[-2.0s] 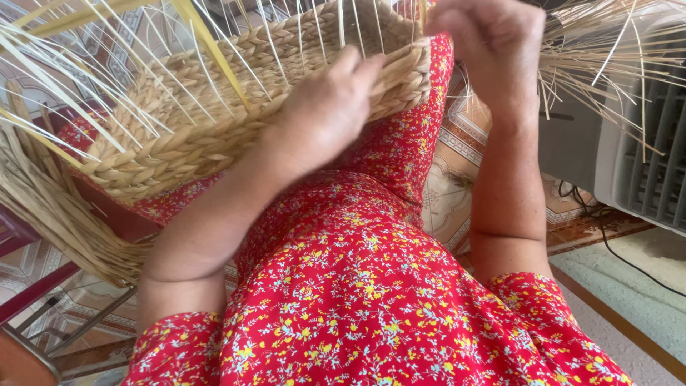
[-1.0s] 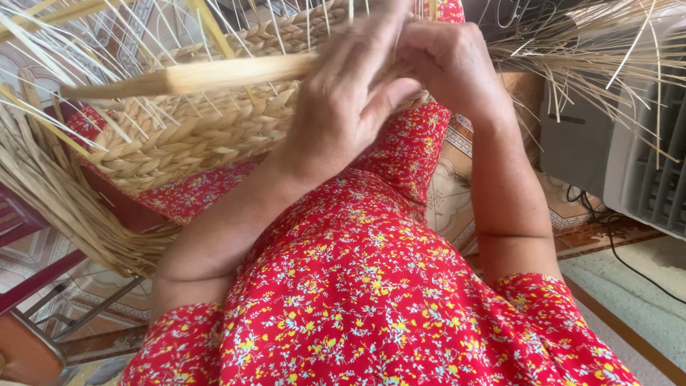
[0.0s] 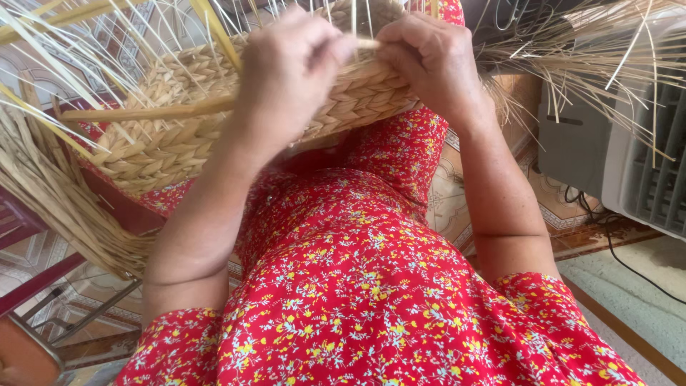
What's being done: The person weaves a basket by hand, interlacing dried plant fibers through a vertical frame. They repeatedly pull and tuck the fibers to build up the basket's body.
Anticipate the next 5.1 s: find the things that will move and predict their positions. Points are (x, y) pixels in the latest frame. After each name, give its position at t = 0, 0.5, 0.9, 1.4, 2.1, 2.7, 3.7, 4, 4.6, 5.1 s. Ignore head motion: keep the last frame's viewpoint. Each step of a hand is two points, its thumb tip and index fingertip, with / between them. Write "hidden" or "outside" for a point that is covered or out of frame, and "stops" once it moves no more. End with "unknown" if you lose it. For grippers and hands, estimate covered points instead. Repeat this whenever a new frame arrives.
woven basket with upright frame: (247, 94) (247, 90) (255, 86) (267, 88) (301, 71) (235, 105) (257, 85) (266, 81) (263, 83) (265, 77)
dried fiber strand: (209, 107) (229, 137) (208, 141) (270, 165) (270, 165) (270, 165) hidden hidden (331, 154) (352, 69)
long dried fiber strand: hidden hidden hidden hidden (48, 197) (205, 141) (211, 134) (216, 129) (212, 137) (204, 153)
left hand: (351, 41)/(340, 49) (391, 71)/(386, 65) (337, 97)/(316, 90) (145, 215)/(155, 197) (19, 173)/(6, 173) (121, 188)/(123, 184) (389, 63)/(392, 41) (394, 54)/(389, 45) (393, 53)/(385, 48) (333, 91)/(337, 74)
right hand: (385, 50)/(389, 43) (390, 47)/(393, 38) (392, 30)/(399, 32) (457, 6)/(458, 3) (495, 28)/(493, 30) (380, 124)/(377, 63) (409, 35)/(414, 37) (415, 61)/(424, 58) (413, 52)/(416, 51) (408, 39)/(401, 24)

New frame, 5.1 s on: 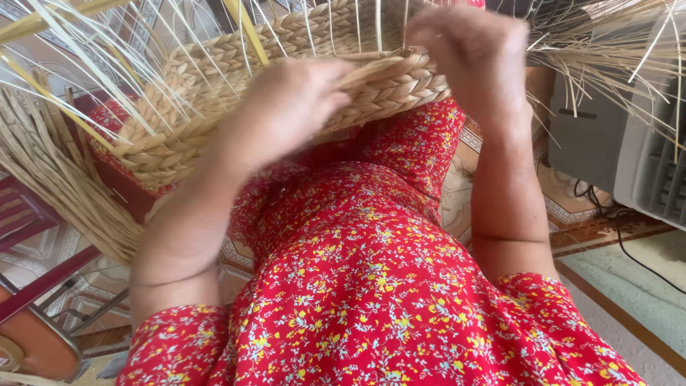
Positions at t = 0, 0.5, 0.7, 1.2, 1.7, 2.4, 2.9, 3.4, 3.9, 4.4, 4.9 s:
woven basket with upright frame: (273, 84) (270, 87) (267, 87) (277, 81) (278, 81) (274, 83) (282, 80) (281, 78) (289, 76) (281, 84) (276, 86)
dried fiber strand: (359, 73) (247, 42) (260, 49) (336, 71) (248, 115) hidden hidden hidden (284, 38) (273, 153) (162, 74)
long dried fiber strand: (215, 160) (206, 177) (246, 175) (333, 171) (304, 139) (256, 85) (182, 137) (161, 143) (77, 166) stops
left hand: (341, 95)/(345, 79) (374, 48)/(376, 49) (375, 19)/(374, 19) (331, 77)/(317, 44) (352, 66)/(351, 50) (345, 5)/(352, 13) (328, 84)/(302, 44) (328, 91)/(324, 66) (305, 88)/(278, 62) (336, 54)/(336, 46) (295, 94)/(276, 63)
right hand: (416, 43)/(409, 29) (390, 39)/(394, 36) (404, 34)/(400, 22) (389, 47)/(387, 36) (385, 48)/(383, 28) (382, 41)/(380, 33) (361, 61)/(356, 44) (363, 40)/(367, 18) (341, 52)/(347, 41) (359, 44)/(354, 33) (344, 62)/(331, 56)

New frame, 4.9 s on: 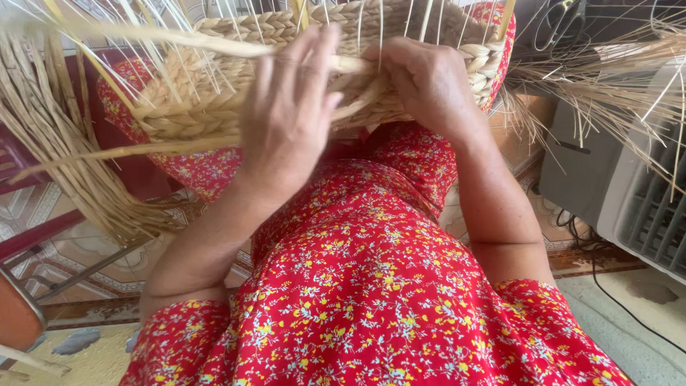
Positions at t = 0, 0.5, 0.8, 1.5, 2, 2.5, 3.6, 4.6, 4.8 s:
dried fiber strand: (204, 43) (246, 97) (234, 101) (200, 111) (334, 93) hidden (274, 23) (214, 114) (291, 78)
long dried fiber strand: (171, 147) (207, 176) (155, 109) (329, 22) (168, 117) (206, 139) (182, 120) (208, 143) (236, 113)
left hand: (336, 86)/(326, 51) (359, 127)/(369, 66) (322, 79)/(317, 66) (368, 49)/(375, 58) (320, 86)/(301, 83) (329, 101)/(335, 75) (340, 65)/(336, 75) (317, 87)/(324, 62) (295, 87)/(281, 80)
right hand: (387, 62)/(378, 54) (403, 33)/(405, 16) (363, 79)/(361, 53) (376, 48)/(375, 38) (365, 70)/(370, 57) (372, 52)/(379, 31) (352, 52)/(360, 44) (368, 30)/(363, 25) (331, 78)/(326, 53)

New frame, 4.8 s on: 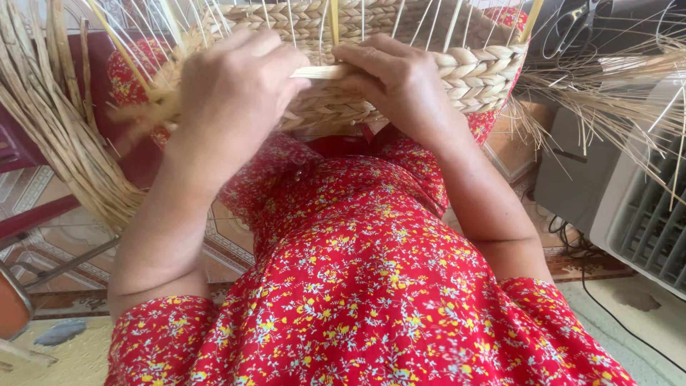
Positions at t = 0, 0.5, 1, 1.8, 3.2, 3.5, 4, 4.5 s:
dried fiber strand: (311, 73) (290, 119) (274, 156) (290, 154) (199, 96) (204, 97) (285, 44) (236, 28)
long dried fiber strand: (257, 105) (356, 19) (335, 8) (285, 50) (159, 119) (170, 125) (168, 130) (199, 163)
left hand: (313, 83)/(300, 75) (338, 85)/(337, 81) (329, 14)/outside (254, 85)/(265, 92) (319, 60)/(308, 78) (311, 44)/(314, 69) (337, 33)/(337, 37) (297, 83)/(292, 49)
right hand: (348, 77)/(345, 51) (362, 43)/(374, 18) (346, 49)/(348, 50) (533, 31)/(549, 9) (340, 66)/(340, 59) (339, 71)/(344, 64) (359, 59)/(358, 46) (346, 61)/(340, 58)

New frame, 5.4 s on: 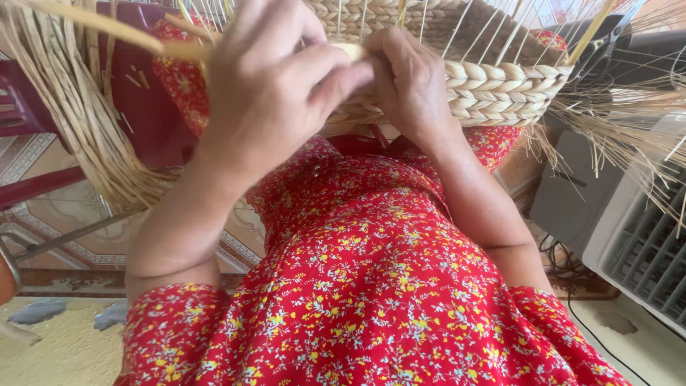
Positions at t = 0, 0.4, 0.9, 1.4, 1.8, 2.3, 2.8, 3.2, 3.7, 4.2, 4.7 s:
long dried fiber strand: (171, 48) (235, 44) (170, 61) (156, 97) (188, 77) (277, 35) (178, 92) (302, 106) (314, 77) (296, 17) (144, 83)
left hand: (376, 69)/(354, 51) (336, 48)/(334, 54) (331, 76)/(352, 68) (273, 99)/(246, 94) (319, 82)/(338, 69) (268, 76)/(241, 68) (332, 52)/(325, 75) (291, 63)/(278, 53) (286, 83)/(290, 76) (300, 53)/(308, 51) (283, 94)/(261, 52)
right hand: (364, 57)/(373, 48) (368, 57)/(374, 45) (353, 58)/(350, 56) (350, 59)/(361, 49) (372, 40)/(374, 31) (330, 68)/(336, 61) (353, 50)/(352, 44) (338, 67)/(337, 53) (334, 63)/(333, 46) (327, 48)/(324, 36) (317, 61)/(313, 52)

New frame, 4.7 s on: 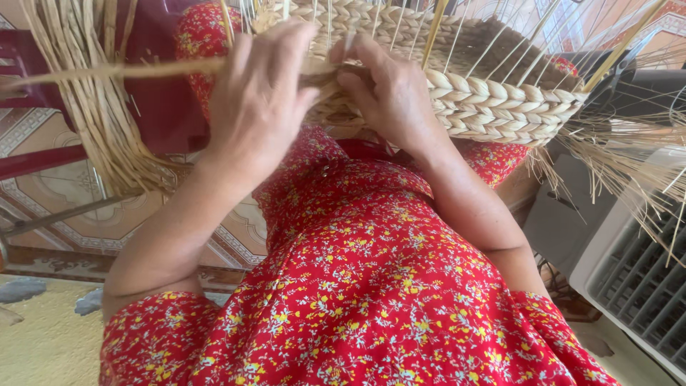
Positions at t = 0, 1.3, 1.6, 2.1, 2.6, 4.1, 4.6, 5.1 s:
woven basket with upright frame: (402, 75) (402, 74) (397, 73) (399, 73) (429, 79) (414, 95) (422, 95) (439, 90)
long dried fiber strand: (171, 69) (187, 44) (166, 161) (292, 124) (292, 124) (292, 124) (318, 113) (251, 140)
left hand: (311, 93)/(296, 49) (335, 55)/(325, 56) (286, 75)/(268, 38) (202, 36)/(192, 16) (264, 95)/(252, 55) (258, 102)/(244, 65) (299, 114)/(288, 113) (317, 102)/(312, 98)
right hand: (346, 64)/(343, 55) (349, 32)/(342, 27) (321, 54)/(313, 45) (451, 42)/(437, 24) (599, 94)/(583, 83) (573, 106)/(607, 78) (546, 82)/(538, 70) (642, 60)/(673, 43)

